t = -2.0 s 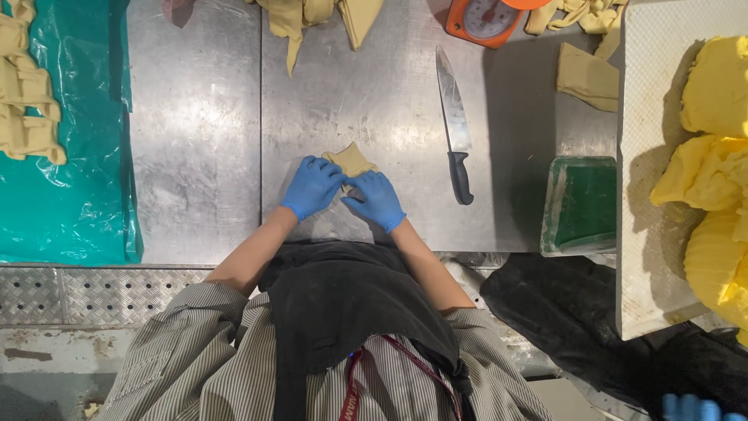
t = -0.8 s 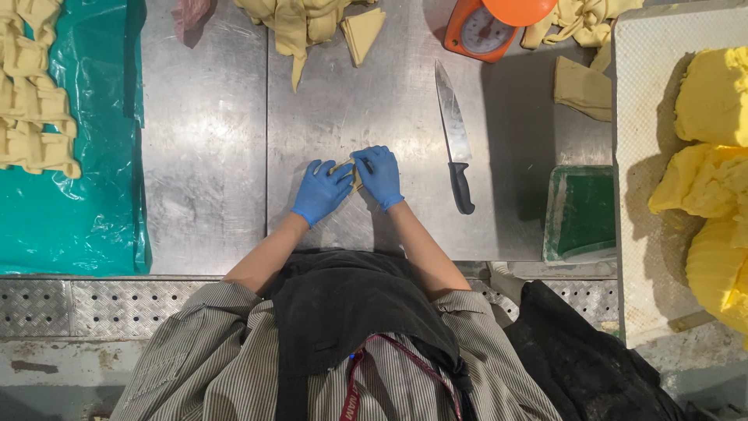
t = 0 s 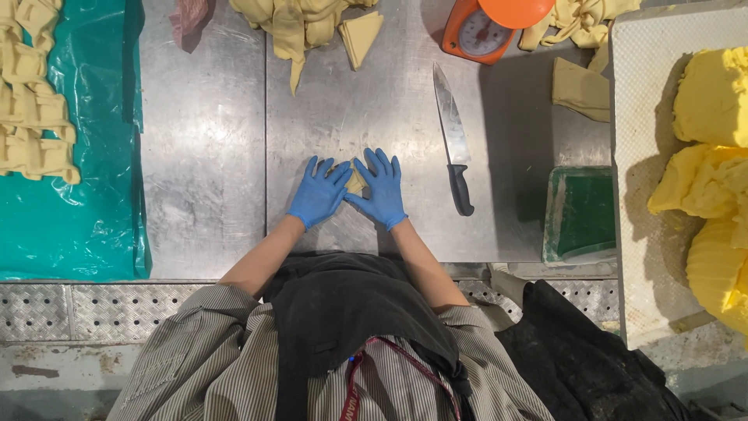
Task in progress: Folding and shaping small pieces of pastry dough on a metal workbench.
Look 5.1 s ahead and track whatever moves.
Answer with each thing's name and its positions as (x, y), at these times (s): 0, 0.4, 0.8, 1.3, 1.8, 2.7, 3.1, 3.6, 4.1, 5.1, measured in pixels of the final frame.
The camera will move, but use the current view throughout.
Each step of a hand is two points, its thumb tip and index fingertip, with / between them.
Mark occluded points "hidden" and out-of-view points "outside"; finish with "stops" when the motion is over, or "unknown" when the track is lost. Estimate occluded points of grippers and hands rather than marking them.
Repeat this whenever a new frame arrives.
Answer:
small folded pastry dough piece: (354, 181) (354, 179) (360, 182) (129, 171) (1, 192) outside outside hidden hidden hidden
triangular folded pastry dough piece: (362, 35) (362, 35) (362, 35) (362, 35) (362, 35) (362, 35) (362, 35) (362, 35) (387, 13) (383, 169)
left hand: (344, 190)/(348, 169) (349, 172)/(348, 155) (360, 176)/(352, 168) (129, 179)/(128, 165) outside outside (267, 172)/(259, 171) (294, 165)/(287, 162) (292, 174)/(287, 168) (296, 176)/(291, 170)
right hand: (342, 196)/(354, 158) (340, 200)/(359, 157) (379, 178)/(386, 154) (379, 182)/(386, 162) (384, 188)/(396, 168) (374, 193)/(388, 176) (357, 176)/(373, 160) (398, 56)/(402, 49) (382, 25)/(405, 12) (393, 178)/(395, 176)

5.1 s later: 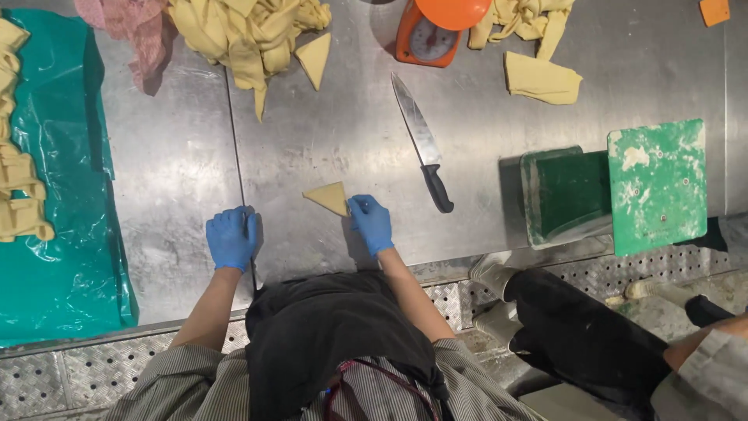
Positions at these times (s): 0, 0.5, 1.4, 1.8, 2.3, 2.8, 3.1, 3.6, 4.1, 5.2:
triangular folded pastry dough piece: (330, 198) (336, 196) (350, 207) stops
black-handled chef's knife: (423, 144) (423, 159) (379, 255) (374, 261) (373, 258) (373, 258) (373, 258) (374, 259) (376, 260) (381, 252)
left hand: (252, 215)/(246, 210) (358, 239)/(360, 205) (347, 213)/(339, 191) (347, 210)/(339, 187) (346, 211)/(339, 189) (348, 210)/(341, 189) (347, 209)/(340, 188) (348, 209)/(341, 189) (352, 207)/(344, 188) (360, 185)/(353, 185)
right hand: (351, 202)/(354, 199) (419, 193)/(434, 171) (386, 293)/(392, 290) (378, 295)/(384, 292) (376, 291)/(383, 289) (377, 292)/(383, 290) (378, 293)/(384, 292) (378, 292)/(385, 292) (380, 290)/(389, 290) (387, 283)/(395, 278)

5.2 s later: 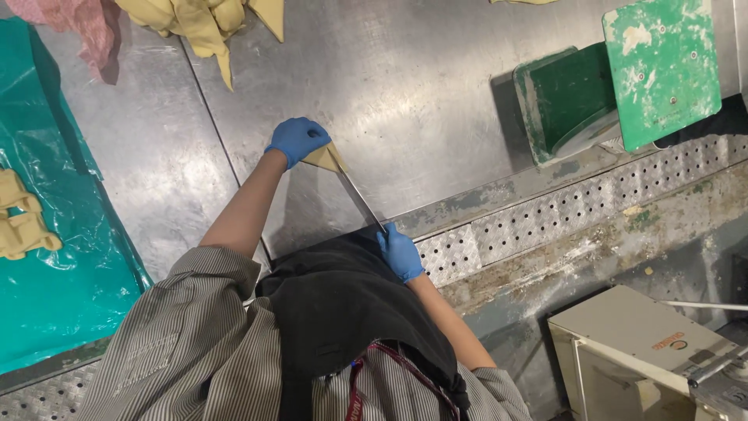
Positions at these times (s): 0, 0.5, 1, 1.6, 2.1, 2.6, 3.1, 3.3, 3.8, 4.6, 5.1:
triangular folded pastry dough piece: (323, 157) (324, 158) (324, 167) (298, 161) stops
black-handled chef's knife: (366, 205) (377, 201) (394, 184) (354, 194) (350, 201) (349, 203) (350, 202) (350, 201) (349, 201) (349, 199) (379, 115)
left hand: (328, 138)/(322, 140) (325, 138)/(319, 139) (326, 163)/(325, 152) (291, 174)/(278, 158) (282, 170)/(281, 163) (281, 170)/(281, 162) (280, 169)/(281, 161) (279, 168)/(280, 160) (279, 167)/(279, 159) (282, 166)/(280, 159) (294, 164)/(280, 154)
right hand: (378, 234)/(385, 229) (385, 234)/(391, 227) (394, 219)/(398, 217) (375, 226)/(379, 215) (375, 230)/(377, 221) (372, 231)/(375, 222) (372, 230)/(376, 222) (371, 228)/(379, 224) (370, 227)/(380, 224) (369, 224)/(376, 216) (387, 159)/(397, 142)

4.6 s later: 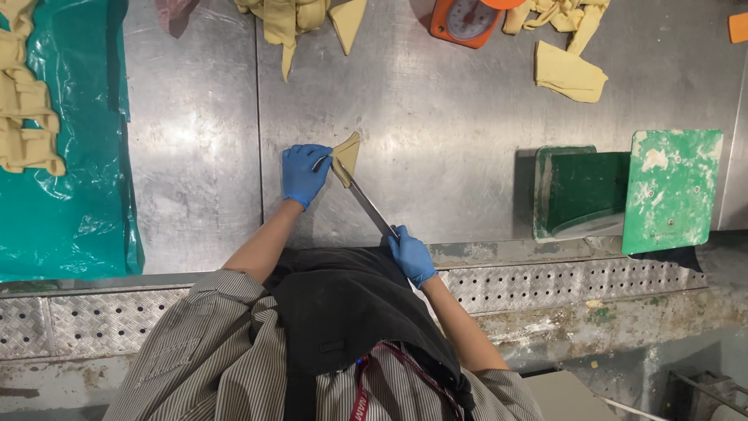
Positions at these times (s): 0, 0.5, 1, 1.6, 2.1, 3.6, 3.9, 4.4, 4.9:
triangular folded pastry dough piece: (346, 157) (348, 161) (352, 154) (350, 170) (351, 176) (357, 173) (359, 173) (357, 171) (353, 176)
black-handled chef's knife: (373, 209) (428, 143) (441, 144) stops
left hand: (330, 159)/(330, 152) (341, 161)/(333, 148) (343, 156)/(344, 153) (324, 160)/(323, 157) (347, 156)/(345, 153) (346, 190)/(347, 183) (350, 186)/(347, 182) (348, 187)/(352, 178) (348, 176)/(348, 157)
right hand: (389, 238)/(396, 233) (427, 184)/(440, 172) (349, 171)/(361, 155) (366, 172)/(371, 165) (362, 158)/(366, 143) (353, 201)/(351, 192) (355, 196)/(355, 190) (351, 190)/(354, 177) (357, 175)/(358, 168)

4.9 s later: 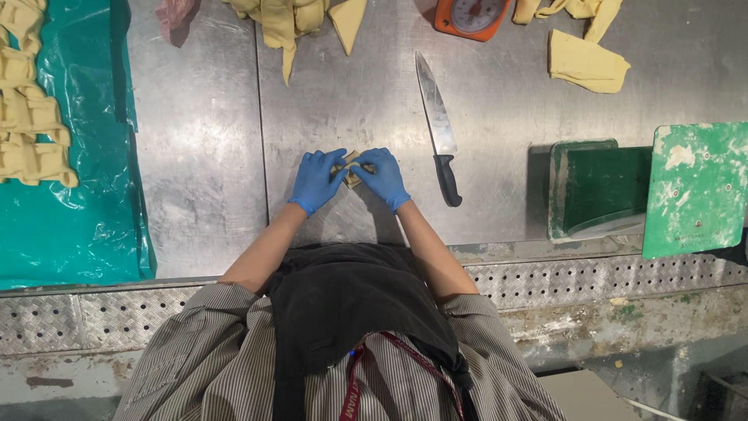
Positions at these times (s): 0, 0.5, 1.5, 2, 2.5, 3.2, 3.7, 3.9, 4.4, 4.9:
triangular folded pastry dough piece: (349, 170) (341, 167) (347, 169) (347, 169) (351, 168) (362, 178) (364, 191) (363, 189) (363, 199) (96, 205)
left hand: (344, 170)/(343, 151) (340, 197)/(341, 190) (341, 200)/(350, 183) (342, 200)/(350, 188) (346, 192)/(351, 180) (356, 191)/(357, 162) (361, 188)/(365, 164) (358, 180)/(362, 169) (353, 200)/(355, 185) (74, 211)/(75, 201)
right hand: (354, 169)/(356, 162) (344, 185)/(345, 175) (354, 164)/(355, 147) (353, 163)/(359, 152) (360, 180)/(359, 157) (360, 188)/(368, 163) (379, 193)/(394, 171) (382, 194)/(397, 173) (399, 200)/(406, 185) (403, 209)/(412, 195)

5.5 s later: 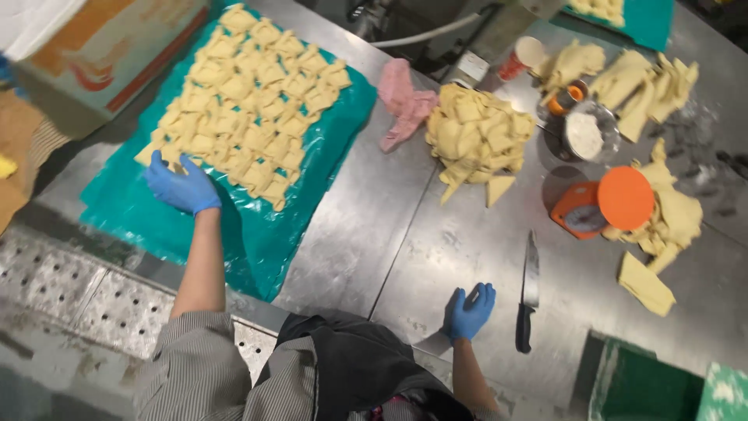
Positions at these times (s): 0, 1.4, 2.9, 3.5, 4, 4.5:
triangular folded pastry dough piece: (499, 187) (513, 178) (473, 250) stops
black-handled chef's knife: (529, 291) (529, 291) (478, 295) (476, 300) stops
left hand: (183, 156)/(156, 152) (491, 176)/(491, 170) (439, 263)/(447, 244) stops
right hand: (461, 291)/(480, 285) (461, 278)/(474, 269) (461, 326)/(465, 326) (457, 333)/(463, 332) stops

